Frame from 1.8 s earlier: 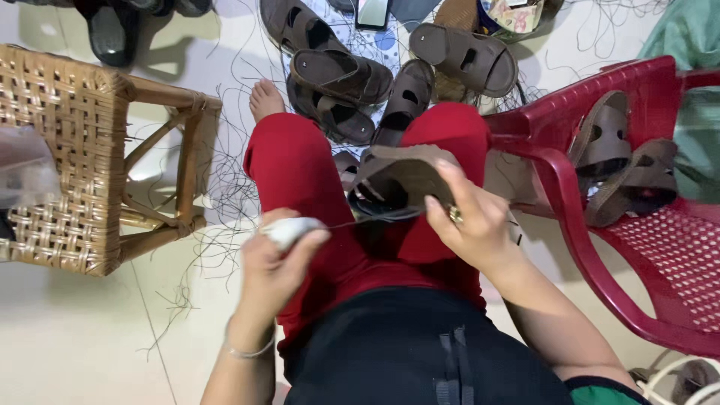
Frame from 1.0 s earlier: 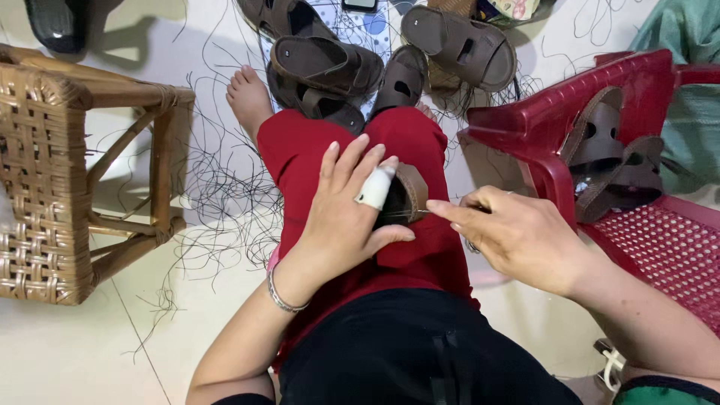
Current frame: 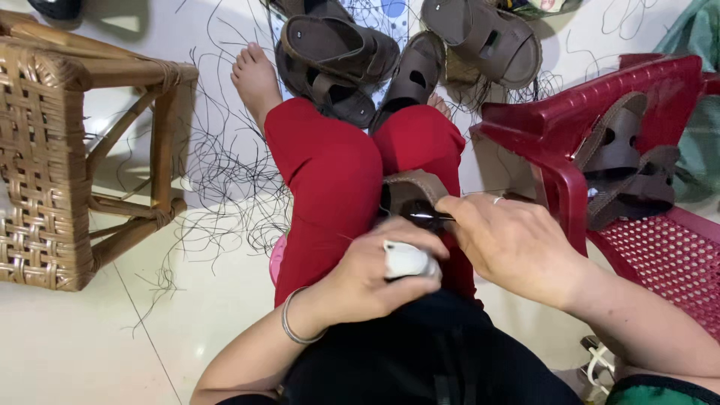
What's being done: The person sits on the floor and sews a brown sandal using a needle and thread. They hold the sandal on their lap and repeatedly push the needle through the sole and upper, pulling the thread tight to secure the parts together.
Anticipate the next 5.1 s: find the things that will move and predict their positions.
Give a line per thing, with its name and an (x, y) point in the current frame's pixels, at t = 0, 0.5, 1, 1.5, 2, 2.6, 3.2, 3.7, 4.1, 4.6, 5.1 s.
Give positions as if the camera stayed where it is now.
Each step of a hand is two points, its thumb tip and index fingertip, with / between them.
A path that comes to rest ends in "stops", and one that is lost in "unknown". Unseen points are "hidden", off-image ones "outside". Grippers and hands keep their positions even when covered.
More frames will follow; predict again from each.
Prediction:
brown sandal: (409, 198) (422, 204) (406, 210) (405, 210) (406, 212) (406, 212) (406, 212) (406, 212) (406, 212) (417, 197) (411, 199)
sewing awl with wooden handle: (456, 219) (559, 235) (615, 273) (548, 257) (501, 255) (694, 153) (480, 224) (522, 208) (483, 217) (455, 213) (452, 219)
dark sewing thread: (358, 236) (457, 225) (461, 242) (462, 250) (449, 250) (443, 243) (364, 204) (333, 205) (389, 221) (316, 202) (341, 215)
left hand: (433, 268)/(427, 261) (420, 221)/(422, 182) (390, 204)/(382, 175) (381, 206)/(376, 184) (384, 232)/(383, 211) (381, 265)/(359, 271) (218, 137)/(260, 144) (219, 171)/(230, 182) (356, 193)/(338, 160) (435, 233)/(412, 170) (431, 276)/(434, 270)
right hand: (458, 228)/(447, 203) (548, 251)/(521, 213) (602, 282)/(584, 292) (517, 267)/(509, 255) (474, 261)/(463, 264) (674, 146)/(663, 168) (483, 172)/(471, 204) (509, 224)/(507, 177) (482, 238)/(449, 214) (453, 221)/(446, 204) (451, 228)/(449, 203)

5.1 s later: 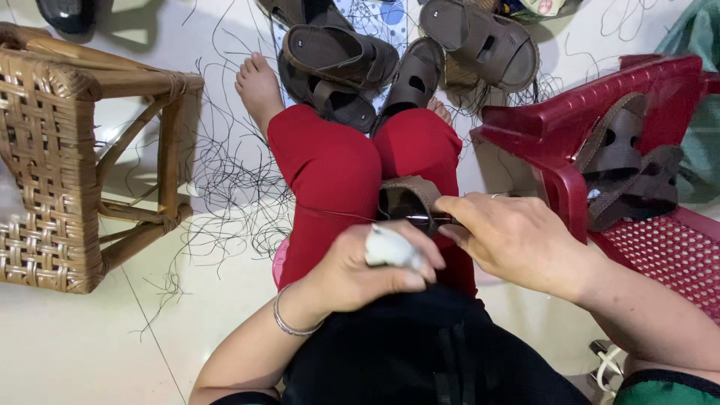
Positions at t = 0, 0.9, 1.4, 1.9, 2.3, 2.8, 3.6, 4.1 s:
brown sandal: (408, 200) (413, 216) (409, 213) (409, 213) (409, 213) (409, 213) (424, 200) (412, 200)
sewing awl with wooden handle: (448, 219) (502, 262) (640, 162) (487, 239) (489, 224) (527, 202) (481, 204) (452, 213)
dark sewing thread: (338, 215) (449, 250) (424, 209) (369, 210) (349, 202) (339, 211) (320, 205) (325, 212)
left hand: (425, 274)/(428, 268) (392, 218)/(400, 197) (371, 232)/(373, 223) (297, 222)/(350, 197) (254, 155)/(294, 162) (218, 182)/(228, 193) (443, 229)/(417, 176) (423, 261)/(427, 246)
right hand: (447, 229)/(445, 203) (469, 273)/(473, 291) (616, 133)/(595, 138) (455, 241)/(444, 220) (481, 180)/(473, 220) (517, 220)/(506, 178) (500, 218)/(452, 199) (454, 223)/(449, 199)

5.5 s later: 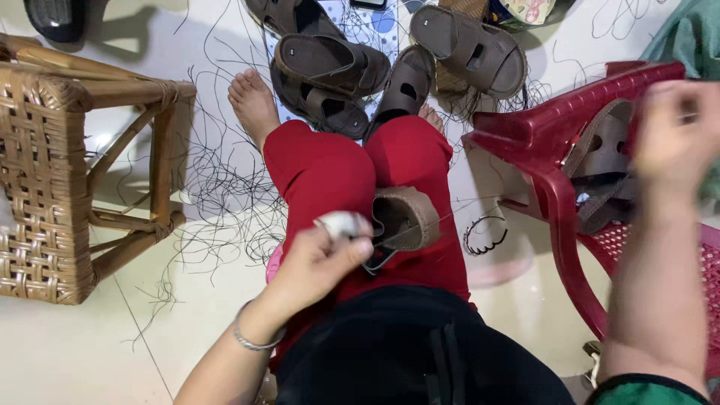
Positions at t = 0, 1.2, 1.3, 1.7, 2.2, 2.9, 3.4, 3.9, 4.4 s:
brown sandal: (402, 222) (402, 222) (402, 222) (400, 220) (388, 206) (395, 203) (390, 198) stops
sewing awl with wooden handle: (686, 110) (525, 199) (471, 218) (468, 246) (515, 234) (474, 241) (442, 234) (434, 241) (437, 242)
dark sewing thread: (444, 216) (335, 211) (312, 212) (384, 241) (337, 239) (301, 237) (300, 237) (306, 254) (309, 249)
left hand: (366, 250)/(354, 240) (254, 197)/(260, 195) (170, 205)/(188, 222) (350, 235)/(313, 216) (277, 239)/(262, 229) (421, 257)/(398, 197) (420, 257)/(400, 204) (417, 299)/(417, 285) (400, 254)/(402, 227)
right hand: (659, 94)/(645, 100) (464, 201)/(464, 179) (443, 214)/(444, 161) (447, 232)/(450, 194) (502, 230)/(504, 182) (473, 257)/(436, 235) (434, 248)/(439, 227) (440, 248)/(428, 224) (434, 250)/(429, 228)

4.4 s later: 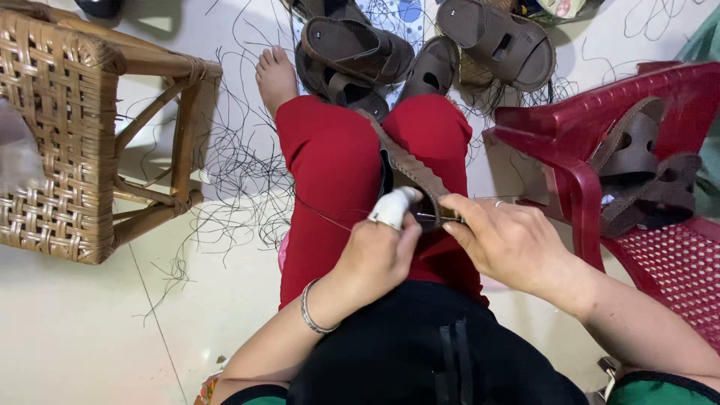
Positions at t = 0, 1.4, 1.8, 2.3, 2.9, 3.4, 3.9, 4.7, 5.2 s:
sewing awl with wooden handle: (456, 218) (500, 244) (483, 257) (706, 161) (489, 222) (537, 195) (490, 219) (455, 212) (494, 216)
dark sewing thread: (326, 216) (449, 233) (417, 239) (399, 236) (358, 196) (366, 215) (412, 220) (325, 210) (419, 212)
left hand: (417, 227)/(421, 200) (404, 211)/(398, 184) (401, 241)/(387, 196) (375, 262)/(351, 274) (249, 135)/(284, 158) (314, 212)/(316, 203) (387, 211)/(377, 176) (420, 251)/(413, 244) (402, 215)/(404, 185)
right hand: (452, 227)/(448, 204) (466, 238)/(461, 239) (447, 248)/(434, 240) (680, 143)/(688, 125) (486, 197)/(478, 243) (509, 213)/(507, 162) (487, 226)/(453, 213) (457, 220)/(451, 206) (484, 231)/(469, 218)

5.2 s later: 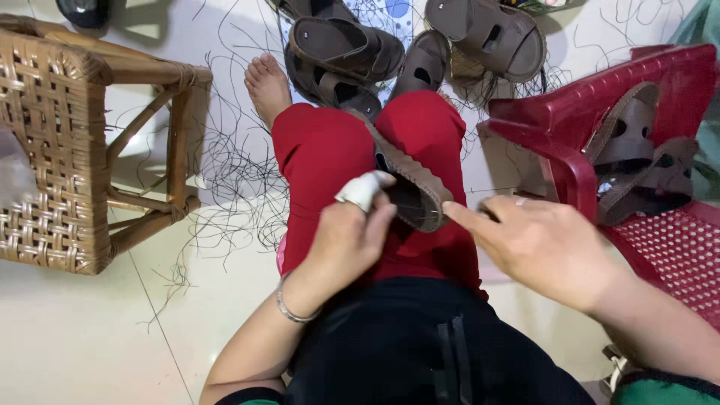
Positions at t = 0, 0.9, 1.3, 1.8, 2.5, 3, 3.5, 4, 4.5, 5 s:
sewing awl with wooden handle: (486, 213) (486, 226) (480, 227) (488, 241) (701, 158) (483, 229) (516, 195) (478, 203) (473, 201) (447, 204)
dark sewing thread: (411, 211) (434, 225) (439, 220) (421, 226) (385, 228) (335, 196) (334, 207) (361, 210) (312, 207) (328, 209)
left hand: (394, 214)/(395, 184) (406, 217)/(407, 192) (405, 223)/(407, 202) (411, 236)/(415, 223) (367, 262)/(326, 275) (191, 149)/(229, 156) (386, 233)/(398, 220) (305, 182)/(288, 161) (437, 225)/(409, 172) (416, 252)/(417, 238)
right hand: (476, 228)/(461, 215) (449, 221)/(446, 224) (457, 219)/(450, 229) (451, 243)/(426, 228) outside/(696, 145) (482, 195)/(463, 231) (488, 214)/(481, 160) (484, 221)/(447, 199) (491, 207)/(444, 194) (452, 218)/(446, 193)

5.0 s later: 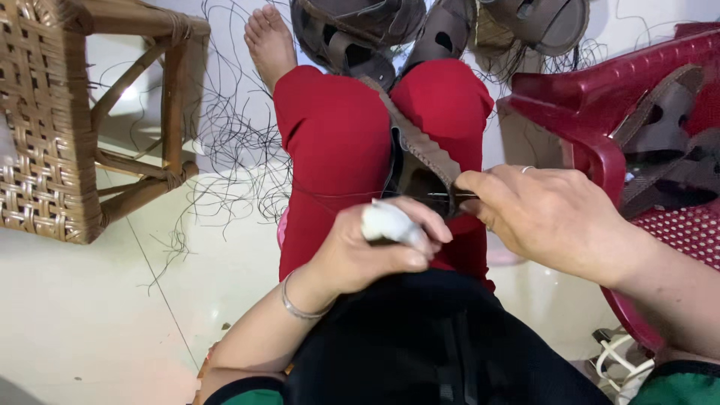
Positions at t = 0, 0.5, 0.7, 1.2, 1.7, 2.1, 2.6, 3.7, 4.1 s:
brown sandal: (421, 158) (427, 158) (425, 157) (423, 162) (421, 157) (421, 157) (421, 157) (401, 136) (409, 139)
sewing awl with wooden handle: (466, 195) (573, 202) (547, 196) (519, 224) (503, 210) (493, 201) (499, 185) (469, 214) (568, 179)
dark sewing thread: (335, 197) (481, 197) (475, 198) (448, 219) (472, 186) (345, 178) (368, 186) (333, 234) (361, 228)
left hand: (432, 251)/(434, 235) (424, 194)/(428, 163) (409, 191)/(425, 155) (406, 209)/(405, 151) (389, 227)/(378, 223) (263, 198)/(313, 170) (297, 153)/(326, 150) (185, 249)/(217, 254) (244, 205)/(228, 196)
right hand: (470, 209)/(467, 182) (581, 223)/(509, 195) (520, 218)/(501, 182) (483, 232)/(457, 228) outside (473, 203)/(459, 165) (500, 124)/(487, 169) (438, 190)/(441, 183) (543, 171)/(582, 122)

